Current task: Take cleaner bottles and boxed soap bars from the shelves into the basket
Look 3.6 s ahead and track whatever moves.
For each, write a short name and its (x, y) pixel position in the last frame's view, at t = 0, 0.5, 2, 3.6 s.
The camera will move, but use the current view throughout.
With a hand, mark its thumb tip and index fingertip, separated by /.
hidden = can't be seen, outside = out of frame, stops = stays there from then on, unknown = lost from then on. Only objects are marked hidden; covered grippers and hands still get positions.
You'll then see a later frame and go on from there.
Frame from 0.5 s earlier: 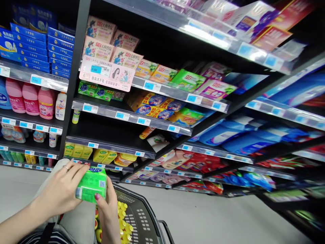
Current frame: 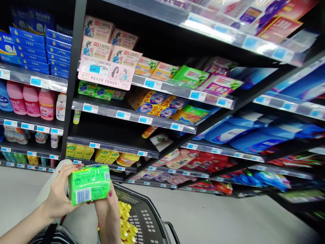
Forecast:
green soap bar pack: (90, 184) (96, 187) (93, 194) (102, 214)

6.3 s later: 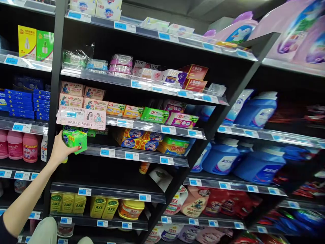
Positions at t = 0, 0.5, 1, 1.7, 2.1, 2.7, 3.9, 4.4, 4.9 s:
green soap bar pack: (75, 140) (71, 236) outside (69, 242) (68, 242) (64, 242) (73, 239) (77, 235) (64, 226)
left hand: (78, 146)/(64, 130) outside/(43, 207) outside/(58, 214) (58, 234)/(59, 208) outside/(61, 208) (55, 214)/(57, 220) (43, 217)/(69, 201) outside/(69, 204) (61, 206)/(60, 203)

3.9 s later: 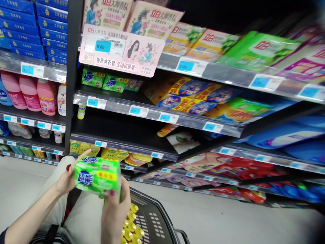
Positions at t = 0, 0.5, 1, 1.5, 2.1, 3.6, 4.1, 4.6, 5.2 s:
green soap bar pack: (97, 177) (101, 175) (87, 167) (90, 170) (133, 219) hidden hidden hidden hidden
green soap bar pack: (115, 84) (115, 84) (115, 84) (115, 84) (115, 84) (119, 85) (123, 85) (125, 151) (90, 184)
left hand: (73, 167)/(94, 153) (100, 187)/(97, 158) (88, 158)/(84, 153) (89, 157)/(87, 156) (71, 186)/(65, 171) (125, 87)/(127, 66) (121, 93)/(126, 74) (112, 151)/(136, 143) (74, 178)/(81, 166)

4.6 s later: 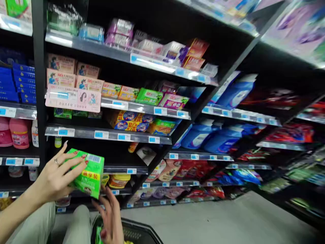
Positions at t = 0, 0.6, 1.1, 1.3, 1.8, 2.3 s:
green soap bar pack: (85, 172) (63, 222) (63, 233) (59, 238) (56, 228) (54, 229)
left hand: (75, 174)/(88, 164) (43, 217)/(54, 201) (39, 224)/(56, 203) (38, 221)/(57, 201) (35, 225)/(45, 200) (33, 225)/(45, 201)
right hand: (102, 228)/(104, 189) (74, 232)/(73, 210) outside/(78, 217) outside/(75, 221) outside/(72, 213) outside/(71, 213)

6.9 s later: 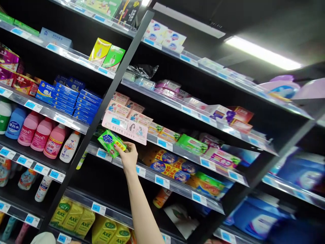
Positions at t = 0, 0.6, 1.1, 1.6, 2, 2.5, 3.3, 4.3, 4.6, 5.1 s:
green soap bar pack: (112, 143) outside outside outside outside outside outside outside outside outside
right hand: (113, 144)/(122, 142) (106, 243)/(111, 235) outside outside outside outside outside outside outside outside

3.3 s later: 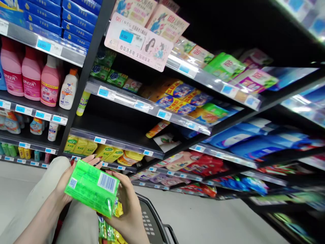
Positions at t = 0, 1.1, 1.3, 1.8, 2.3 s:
green soap bar pack: (92, 188) (119, 203) (122, 207) (105, 218) hidden
left hand: (79, 157)/(93, 154) (96, 161)/(95, 160) (96, 161)/(96, 160) (93, 160)/(93, 159) (91, 159)/(91, 158)
right hand: (100, 202)/(110, 173) (116, 208)/(123, 207) (119, 213)/(126, 215) (100, 228)/(109, 222) unknown

